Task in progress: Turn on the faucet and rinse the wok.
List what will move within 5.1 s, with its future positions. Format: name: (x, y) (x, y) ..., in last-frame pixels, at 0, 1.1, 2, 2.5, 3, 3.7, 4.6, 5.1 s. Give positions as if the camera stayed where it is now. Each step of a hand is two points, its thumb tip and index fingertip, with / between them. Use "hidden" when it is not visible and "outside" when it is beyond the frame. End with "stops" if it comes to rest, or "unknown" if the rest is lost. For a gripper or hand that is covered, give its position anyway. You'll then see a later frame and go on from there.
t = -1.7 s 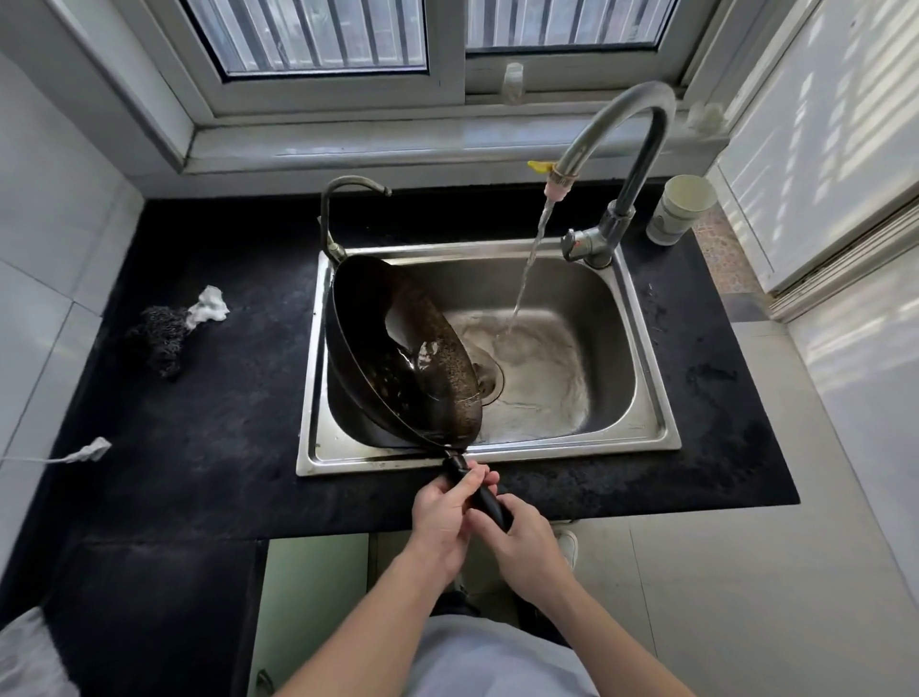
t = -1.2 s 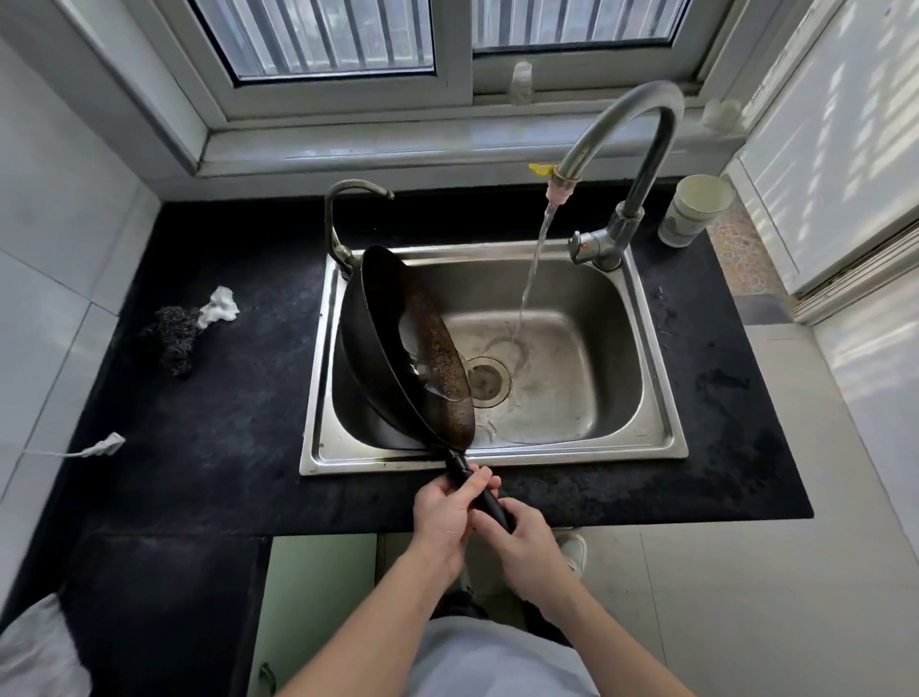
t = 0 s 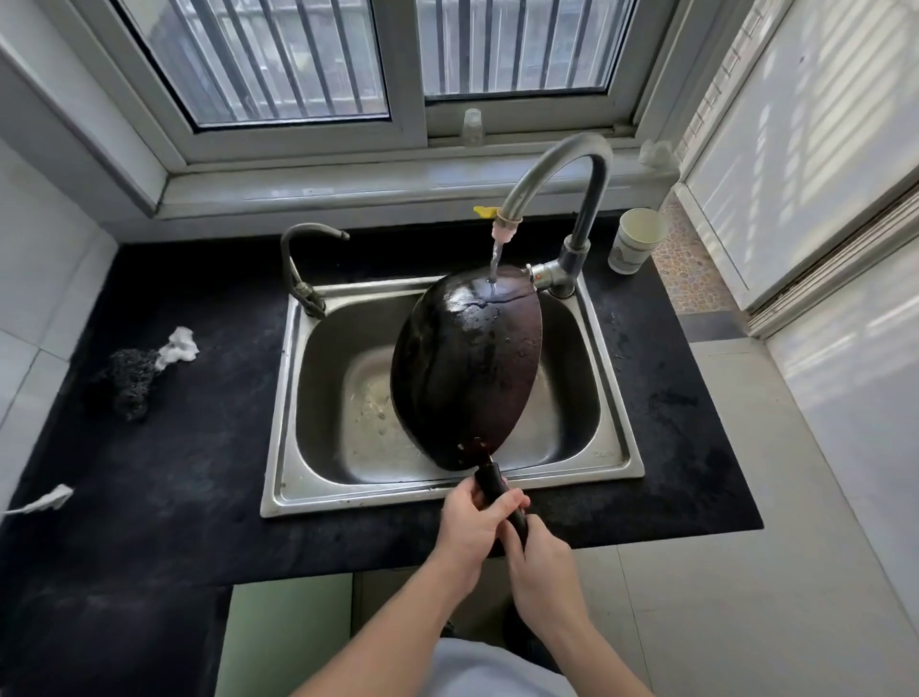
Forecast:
black wok: (467, 366) (478, 294) (449, 321) (497, 300) (433, 302) (420, 382) (519, 361) (530, 333)
left hand: (518, 499)/(510, 491) (546, 413)/(534, 407) (518, 440)/(509, 439) (558, 421)/(546, 417) (517, 408)/(506, 401) (509, 505)/(501, 488) (607, 494)/(605, 481) (616, 449)/(609, 449)
right hand: (504, 523)/(506, 537) (532, 440)/(529, 455) (504, 466)/(502, 484) (544, 447)/(539, 467) (504, 436)/(510, 456) (481, 540)/(491, 529) (577, 519)/(577, 536) (592, 475)/(605, 511)

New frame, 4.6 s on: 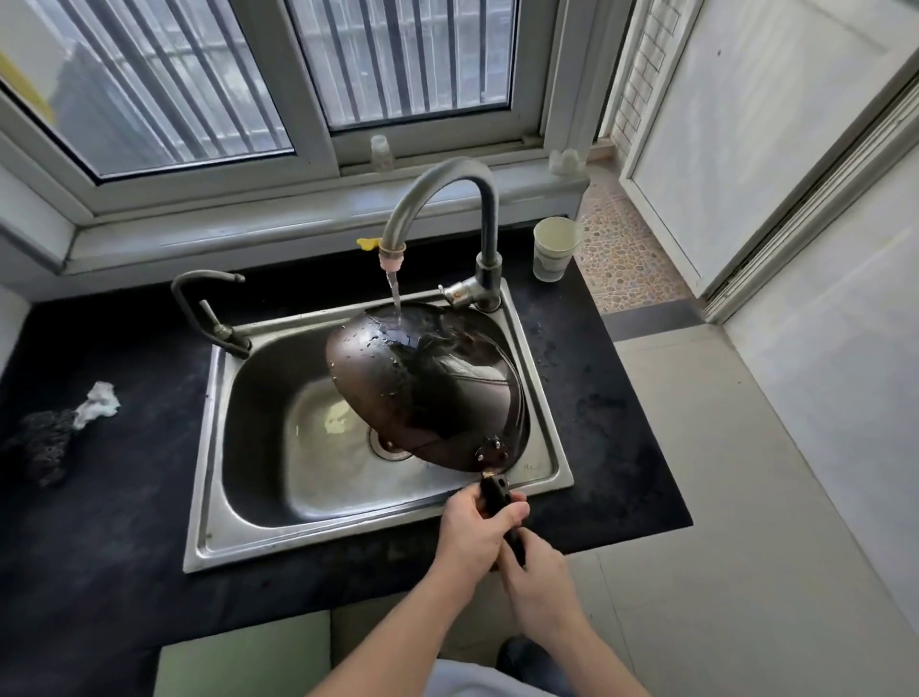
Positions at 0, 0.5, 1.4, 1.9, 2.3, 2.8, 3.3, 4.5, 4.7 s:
black wok: (428, 387) (436, 358) (448, 369) (410, 368) (438, 372) (403, 349) (391, 383) (331, 403) (340, 402)
left hand: (524, 512)/(520, 499) (529, 465)/(525, 466) (513, 488)/(512, 493) (492, 474)/(493, 477) (513, 463)/(518, 475) (486, 435)/(492, 438) (487, 489)/(495, 478) (398, 539)/(402, 534) (395, 535)/(411, 546)
right hand: (496, 541)/(492, 559) (506, 494)/(518, 531) (488, 516)/(489, 553) (470, 501)/(482, 539) (492, 489)/(504, 522) (470, 460)/(484, 491) (466, 565)/(479, 564) (378, 562)/(383, 590) (377, 559)/(378, 590)

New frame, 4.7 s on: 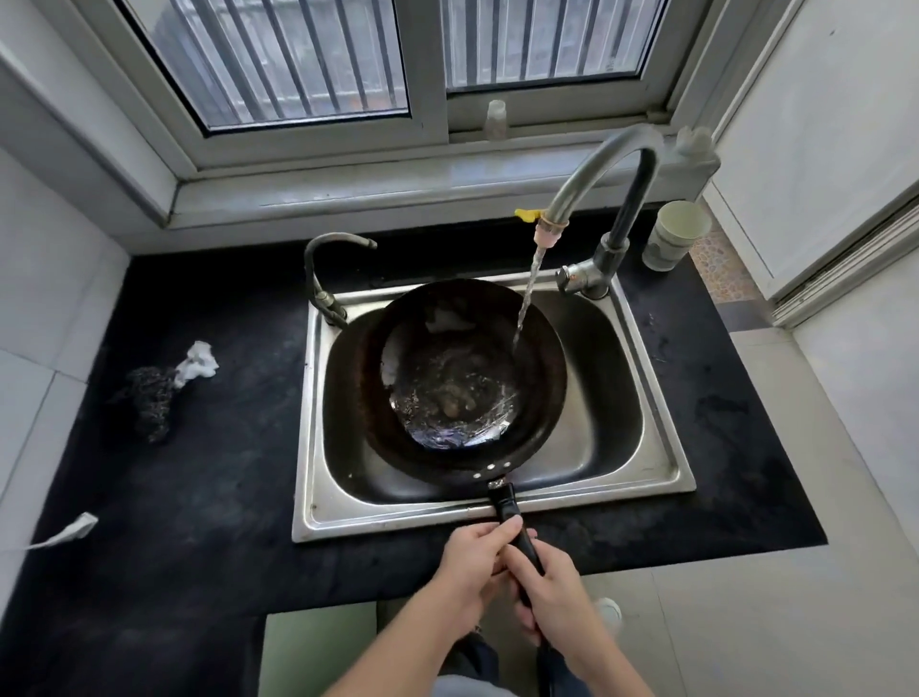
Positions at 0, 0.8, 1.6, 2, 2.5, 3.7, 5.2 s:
left hand: (519, 526)/(531, 539) (533, 520)/(541, 529) (533, 515)/(543, 526) (536, 519)/(547, 526) (534, 520)/(546, 525) (536, 510)/(546, 518) (566, 515)/(575, 525)
right hand: (505, 550)/(508, 582) (585, 390)/(594, 399) (569, 260)/(588, 265) (582, 400)/(601, 411) (510, 567)/(501, 577) (517, 548)/(527, 566) (549, 572)/(557, 580)

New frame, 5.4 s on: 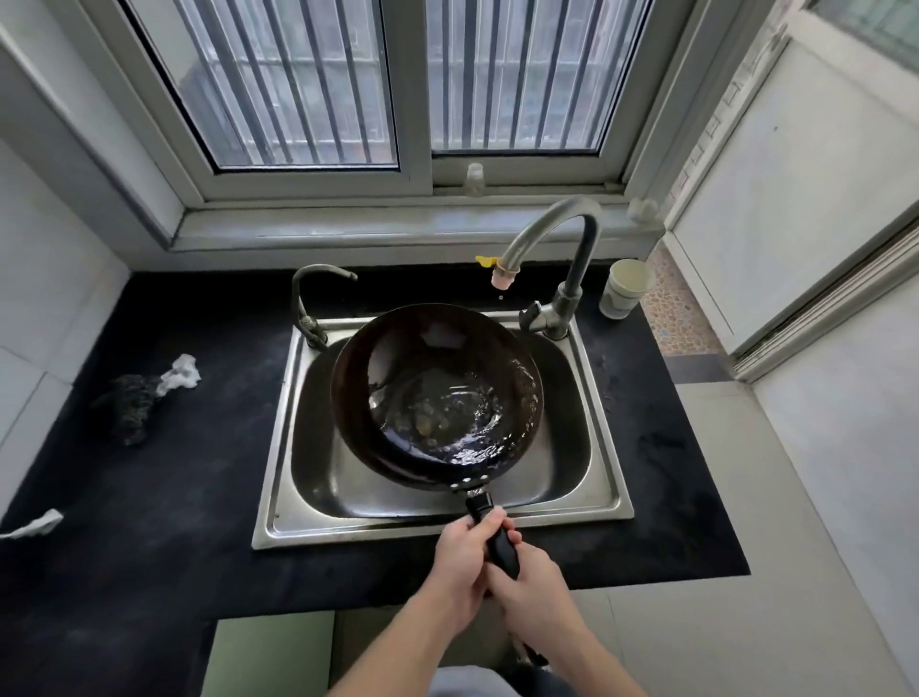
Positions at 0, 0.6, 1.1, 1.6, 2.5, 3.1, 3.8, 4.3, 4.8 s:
black wok: (437, 397) (451, 428) (445, 426) (439, 405) (409, 408) (459, 425) (407, 413) (403, 423) (381, 430)
left hand: (504, 516)/(510, 527) (523, 553)/(530, 561) (522, 548)/(532, 553) (512, 523)/(520, 531) (485, 525)/(493, 536) (531, 540)/(539, 549) (492, 547)/(496, 536) (475, 546)/(478, 539) (460, 561)/(457, 557)
right hand: (485, 570)/(489, 582) (500, 606)/(509, 616) (503, 597)/(506, 602) (495, 573)/(504, 578) (472, 585)/(477, 596) (518, 595)/(523, 598) (466, 610)/(470, 608) (460, 578)/(473, 572) (448, 596)/(448, 585)

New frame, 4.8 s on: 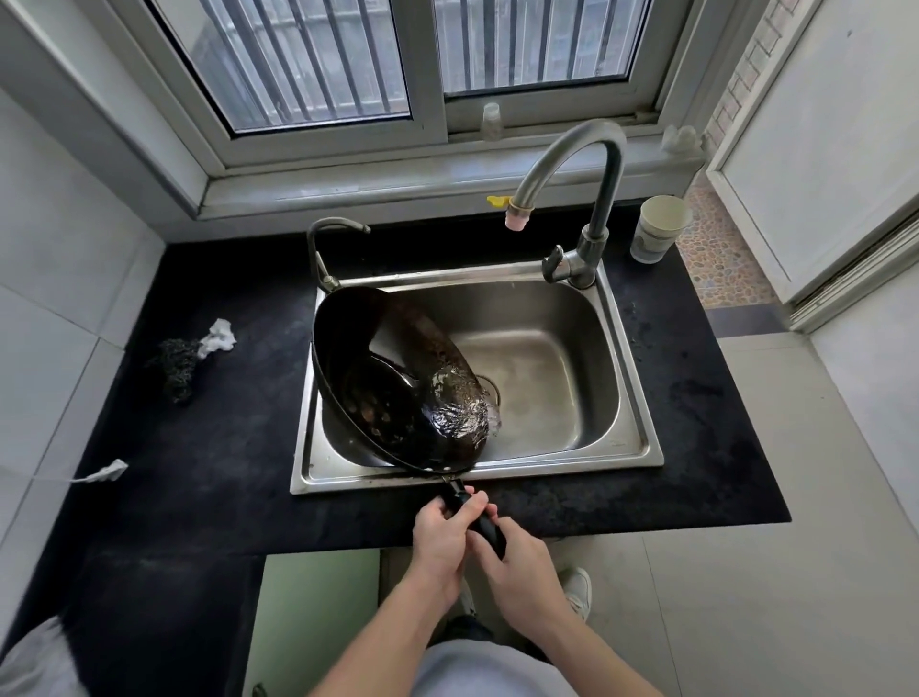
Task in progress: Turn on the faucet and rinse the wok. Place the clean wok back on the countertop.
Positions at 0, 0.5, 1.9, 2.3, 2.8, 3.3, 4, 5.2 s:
black wok: (402, 381) (386, 378) (392, 365) (403, 361) (403, 361) (392, 377) (414, 364) outside
left hand: (483, 504)/(481, 501) (469, 500)/(468, 500) (494, 487)/(492, 495) (500, 483)/(497, 495) (495, 482)/(490, 495) (467, 496)/(473, 500) (467, 485)/(481, 485) (443, 683)/(452, 675)
right hand: (471, 535)/(472, 526) (460, 536)/(458, 547) (489, 524)/(490, 550) (494, 521)/(494, 546) (487, 519)/(485, 546) (459, 537)/(463, 547) (442, 528)/(448, 557) outside

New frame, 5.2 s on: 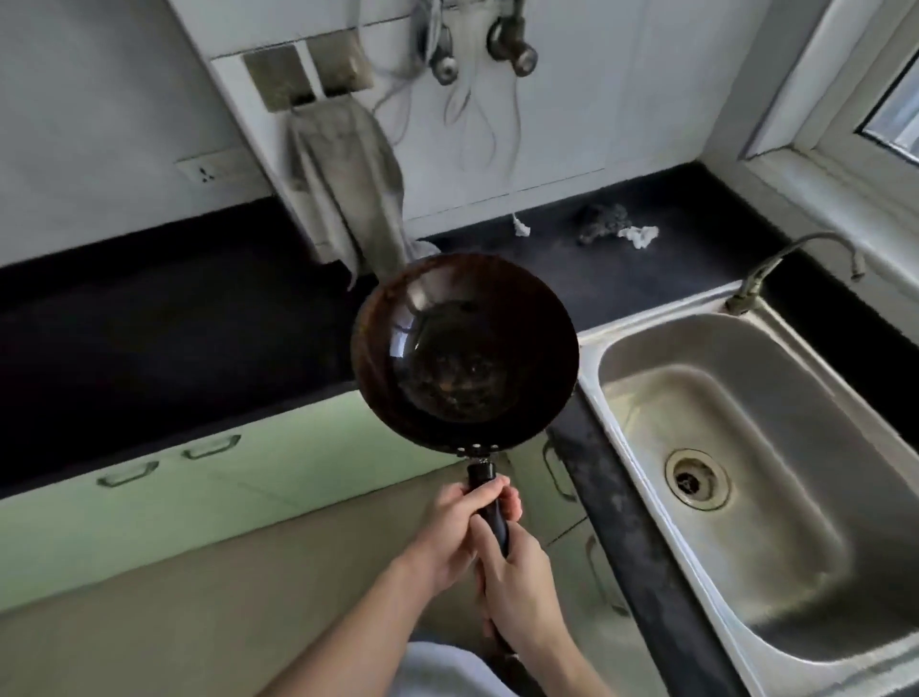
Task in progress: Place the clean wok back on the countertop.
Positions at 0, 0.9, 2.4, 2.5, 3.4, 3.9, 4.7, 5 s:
black wok: (465, 354) outside outside outside hidden outside outside outside
left hand: (505, 489)/(513, 495) outside outside outside outside outside outside outside
right hand: (472, 525)/(478, 561) outside outside outside outside outside outside outside

